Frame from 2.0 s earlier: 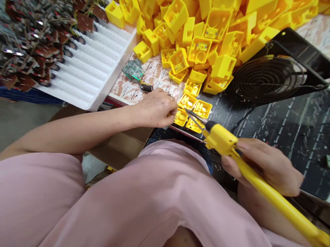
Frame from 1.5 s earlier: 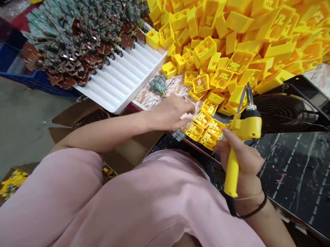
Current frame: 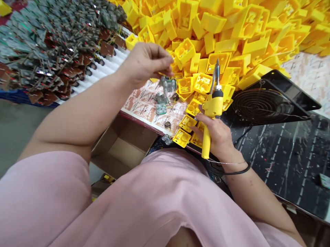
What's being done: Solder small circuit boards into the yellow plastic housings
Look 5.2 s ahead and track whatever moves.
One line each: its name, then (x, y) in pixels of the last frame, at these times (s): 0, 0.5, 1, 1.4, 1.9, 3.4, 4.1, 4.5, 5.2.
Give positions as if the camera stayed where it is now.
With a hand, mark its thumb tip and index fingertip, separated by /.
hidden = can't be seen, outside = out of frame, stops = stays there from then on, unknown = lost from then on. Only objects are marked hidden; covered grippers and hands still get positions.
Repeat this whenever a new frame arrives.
yellow soldering gun: (210, 117) (247, 143) (264, 168) (239, 169) (228, 173) (254, 168) (216, 138) (195, 118) (212, 122)
small wired circuit board: (168, 84) (169, 118) hidden hidden hidden (169, 117) (168, 121) (175, 123) (184, 126)
left hand: (184, 63)/(170, 65) (188, 106)/(187, 110) (177, 120)/(178, 123) (176, 119)/(177, 122) (180, 119)/(174, 121) (169, 106)/(172, 109) (166, 116)/(166, 117) (174, 111)/(178, 110) (172, 126)/(177, 123)
right hand: (191, 126)/(192, 117) (220, 142)/(228, 124) (253, 154)/(264, 137) (218, 156)/(232, 148) (204, 156)/(216, 161) (239, 169)/(262, 146) (198, 140)/(196, 136) (180, 128)/(180, 119) (193, 129)/(196, 123)

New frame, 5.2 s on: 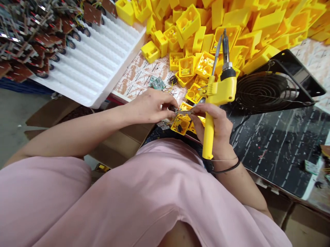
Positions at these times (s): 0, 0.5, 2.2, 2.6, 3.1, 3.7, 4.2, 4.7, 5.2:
yellow soldering gun: (213, 106) (225, 113) hidden (200, 131) (220, 116) (221, 103) (212, 97) (204, 106) (184, 101)
small wired circuit board: (183, 112) (196, 115) (185, 129) (183, 129) (190, 121) (193, 106) (183, 101) (170, 88) (170, 89)
left hand: (170, 112)/(174, 109) (181, 117)/(185, 115) (178, 104)/(176, 106) (177, 108)/(174, 109) (173, 106)/(174, 106) (171, 103)/(175, 99) (180, 109)/(177, 105) (167, 101)/(167, 102) (165, 104)/(165, 106)
right hand: (192, 115)/(197, 107) (199, 121)/(209, 110) unknown

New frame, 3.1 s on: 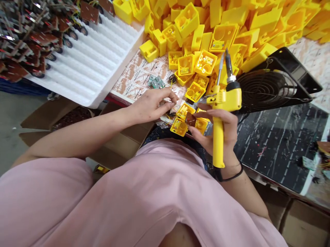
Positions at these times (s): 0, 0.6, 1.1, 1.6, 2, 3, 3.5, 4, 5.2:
yellow soldering gun: (220, 113) (222, 100) (213, 94) (204, 104) (184, 100) (220, 97) (207, 97) (208, 99) (208, 101)
small wired circuit board: (191, 119) (194, 104) (183, 100) (170, 86) (170, 88) (186, 88) (184, 94) (181, 92) (172, 89)
left hand: (173, 105)/(174, 105) (171, 102)/(175, 98) (180, 107)/(176, 104) (167, 100)/(167, 101) (165, 103)/(165, 105) (181, 97)/(178, 94) (175, 98)/(175, 99) (181, 99)/(188, 84) (178, 91)/(176, 90)
right hand: (187, 129)/(205, 114) (190, 112)/(213, 93) (178, 105)/(199, 86) (189, 110)/(186, 103) (178, 103)/(173, 97) (194, 107)/(205, 95) (185, 104)/(193, 93) (188, 103)/(195, 94) (189, 104)/(197, 96)

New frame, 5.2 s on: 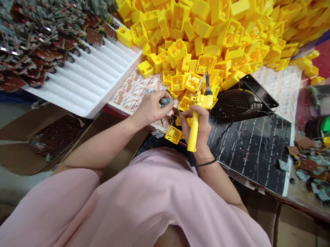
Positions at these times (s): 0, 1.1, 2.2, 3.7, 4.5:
yellow soldering gun: (198, 113) (198, 108) (201, 109) (197, 114) (212, 97)
small wired circuit board: (167, 102) (171, 103) (174, 102) (175, 104) (169, 112)
left hand: (172, 104)/(170, 103) (174, 107)/(179, 103) (175, 105)/(181, 91) (176, 107)/(182, 105) (171, 113)/(175, 110)
right hand: (182, 115)/(189, 108) (181, 112)/(186, 102) (185, 113)/(191, 104) (181, 118)/(185, 109) (188, 102)/(203, 89)

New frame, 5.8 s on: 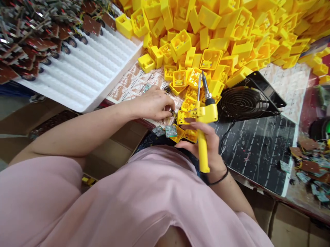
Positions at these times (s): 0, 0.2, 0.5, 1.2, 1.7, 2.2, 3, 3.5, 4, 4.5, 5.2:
yellow soldering gun: (202, 127) (197, 114) (200, 116) (257, 155) (228, 154) (220, 154) (239, 157) (228, 149) (211, 140) (206, 139) (206, 123)
small wired circuit board: (171, 131) (171, 131) (171, 131) hidden hidden hidden hidden (155, 110) (156, 111) (158, 111) (173, 110)
yellow plastic housing: (191, 135) (188, 134) (189, 134) (192, 134) (192, 134) (192, 134) (192, 134) (192, 134) (192, 134) (188, 132) (187, 129)
left hand: (169, 113)/(171, 112) (165, 107)/(165, 108) (174, 111)/(172, 112) (177, 112)/(174, 116) (178, 110)/(175, 114) (179, 110)/(173, 114) (183, 110)/(177, 112) (151, 110)/(149, 107) (159, 118)/(151, 119) (160, 107)/(153, 107) (180, 89)/(177, 98)
right hand: (178, 136)/(190, 123) (189, 122)/(187, 113) (187, 121)/(187, 113) (277, 157)/(257, 135) (210, 146)/(225, 138) (205, 142)/(213, 148) (226, 159)/(243, 137) (210, 148)/(208, 143) (190, 145)/(197, 137) (191, 139)/(192, 133) (177, 127)/(188, 121)

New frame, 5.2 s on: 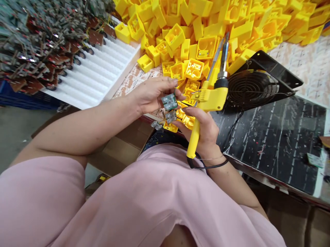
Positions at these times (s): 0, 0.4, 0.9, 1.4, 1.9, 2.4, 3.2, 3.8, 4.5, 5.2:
yellow soldering gun: (204, 112) (212, 110) (270, 161) (238, 168) (233, 165) (242, 166) (254, 172) (257, 174) (235, 159) (249, 165)
small wired circuit board: (170, 102) (170, 111) hidden hidden hidden hidden hidden hidden hidden hidden
left hand: (176, 82)/(174, 91) (181, 117)/(183, 110) (179, 116)/(177, 120) (179, 118)/(173, 121) (178, 118)/(173, 121) (178, 117)/(174, 119) (180, 116)/(181, 115) (177, 117)/(170, 122) (183, 115)/(176, 118) (181, 115)/(175, 117)
right hand: (176, 120)/(184, 111) (188, 114)/(197, 105) (251, 159)/(273, 121) (216, 157)/(232, 150) (211, 153)/(221, 158) (219, 150)/(225, 157) (224, 153)/(242, 147) (233, 154)/(253, 151) (213, 148)/(224, 150) (222, 148)/(230, 152)

